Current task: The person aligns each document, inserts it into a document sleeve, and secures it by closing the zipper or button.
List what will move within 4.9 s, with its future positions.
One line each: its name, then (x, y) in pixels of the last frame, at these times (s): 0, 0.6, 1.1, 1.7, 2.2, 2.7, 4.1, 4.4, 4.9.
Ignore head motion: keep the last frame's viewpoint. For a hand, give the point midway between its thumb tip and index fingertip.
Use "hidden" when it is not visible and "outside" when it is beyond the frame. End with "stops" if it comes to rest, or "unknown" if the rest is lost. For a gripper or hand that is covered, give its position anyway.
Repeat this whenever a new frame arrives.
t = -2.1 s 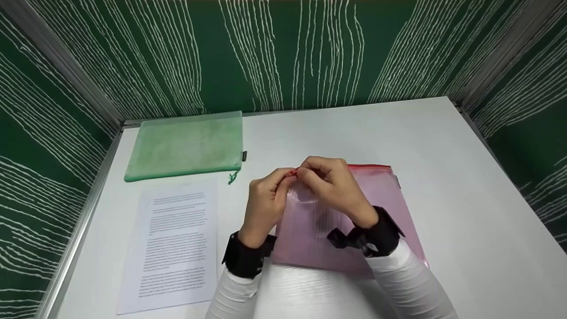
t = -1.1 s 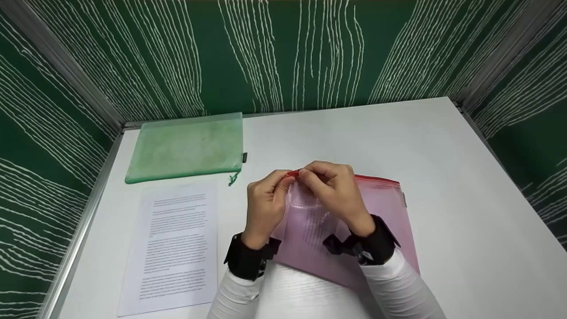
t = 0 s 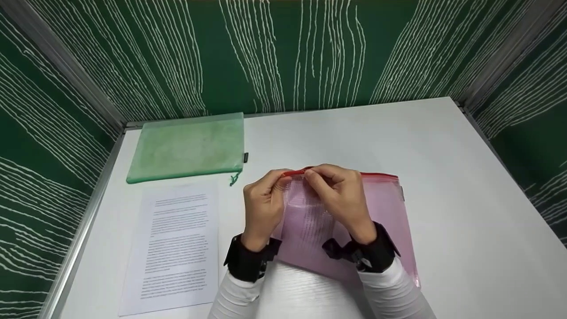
pink zipper document sleeve: (344, 225) (343, 225) (343, 225) (340, 223) (340, 223) (339, 222) (332, 220) stops
right hand: (317, 172) (323, 174) (328, 173) (332, 171) (335, 170) (337, 170) (346, 169) stops

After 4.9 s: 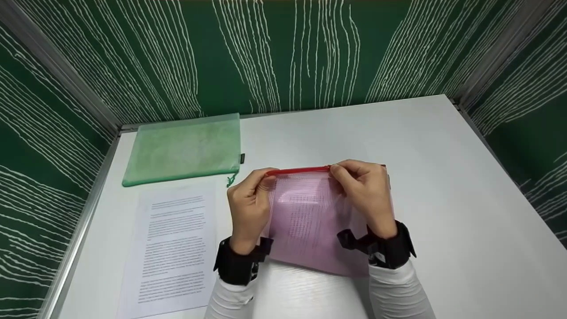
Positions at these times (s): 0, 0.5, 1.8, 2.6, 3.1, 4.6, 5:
pink zipper document sleeve: (329, 219) (325, 217) (319, 215) (318, 213) (319, 212) stops
left hand: (289, 171) (286, 170) (280, 170) (276, 168) (274, 169) (267, 168) (264, 167)
right hand: (343, 168) (347, 167) (355, 166) (360, 166) (362, 165) (369, 162) (372, 161)

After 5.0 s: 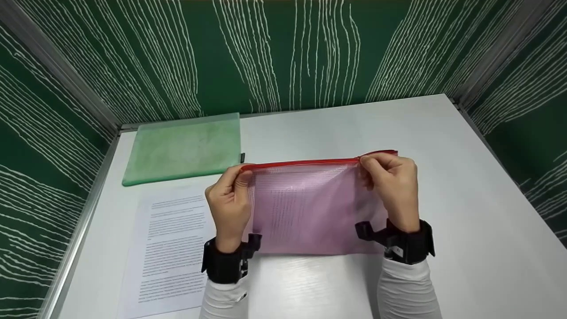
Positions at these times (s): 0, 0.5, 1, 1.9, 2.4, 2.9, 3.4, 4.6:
left hand: (264, 166) (261, 165) (261, 166) (256, 165) (256, 165) (252, 165) stops
right hand: (372, 160) (376, 159) (378, 160) (381, 158) (384, 158) (388, 159) (390, 158) (392, 157)

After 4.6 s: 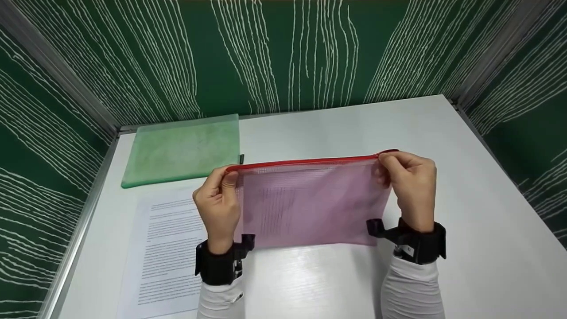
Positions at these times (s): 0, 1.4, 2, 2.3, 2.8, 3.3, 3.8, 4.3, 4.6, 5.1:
pink zipper document sleeve: (311, 202) (307, 200) (306, 199) (306, 200) (305, 199) (305, 198) (305, 198) (304, 198) (304, 197) (298, 194)
left hand: (250, 167) (243, 167) (242, 168) (242, 169) (240, 169) stops
right hand: (391, 157) (400, 157) (403, 157) (403, 157) (405, 157) (407, 157) (410, 156) (415, 155) (415, 156) (385, 157)

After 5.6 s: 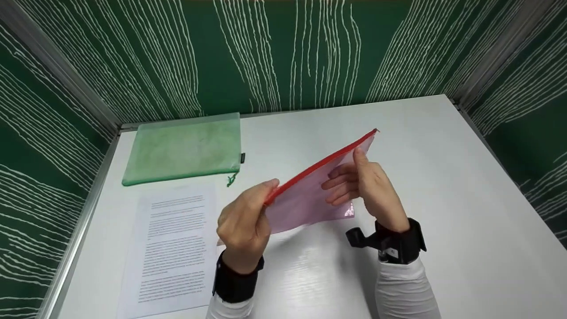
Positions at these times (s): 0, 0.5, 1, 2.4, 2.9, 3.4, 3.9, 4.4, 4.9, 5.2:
pink zipper document sleeve: (310, 197) (330, 193) (343, 175) (343, 163) (342, 158) stops
left hand: (279, 189) (358, 220) (354, 207) (317, 184) (321, 181) (318, 184) (295, 178) (256, 168) (242, 165) (241, 169)
right hand: (352, 162) (368, 153) (374, 153) (394, 152) (392, 149) (390, 151) (363, 154) (332, 158) (301, 168) (285, 174)

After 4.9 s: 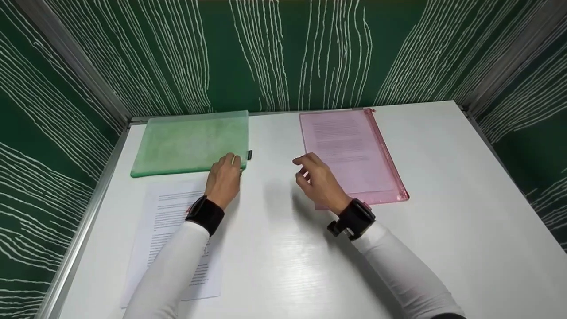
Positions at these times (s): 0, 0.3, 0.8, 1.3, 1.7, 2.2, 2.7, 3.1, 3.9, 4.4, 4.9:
green zipper document sleeve: (193, 144) (193, 144) (193, 144) (198, 148) (231, 151) (273, 115) (316, 175) (324, 209) (317, 225) (313, 218) (313, 218)
left hand: (249, 162) (248, 166) (247, 167) (250, 164) (279, 159) (314, 141) (338, 162) (327, 172) (320, 193) (317, 196) (315, 196)
right hand: (308, 167) (291, 173) (282, 178) (277, 173) (279, 153) (322, 117) (352, 151) (329, 182) (324, 191) (327, 199) (332, 201)

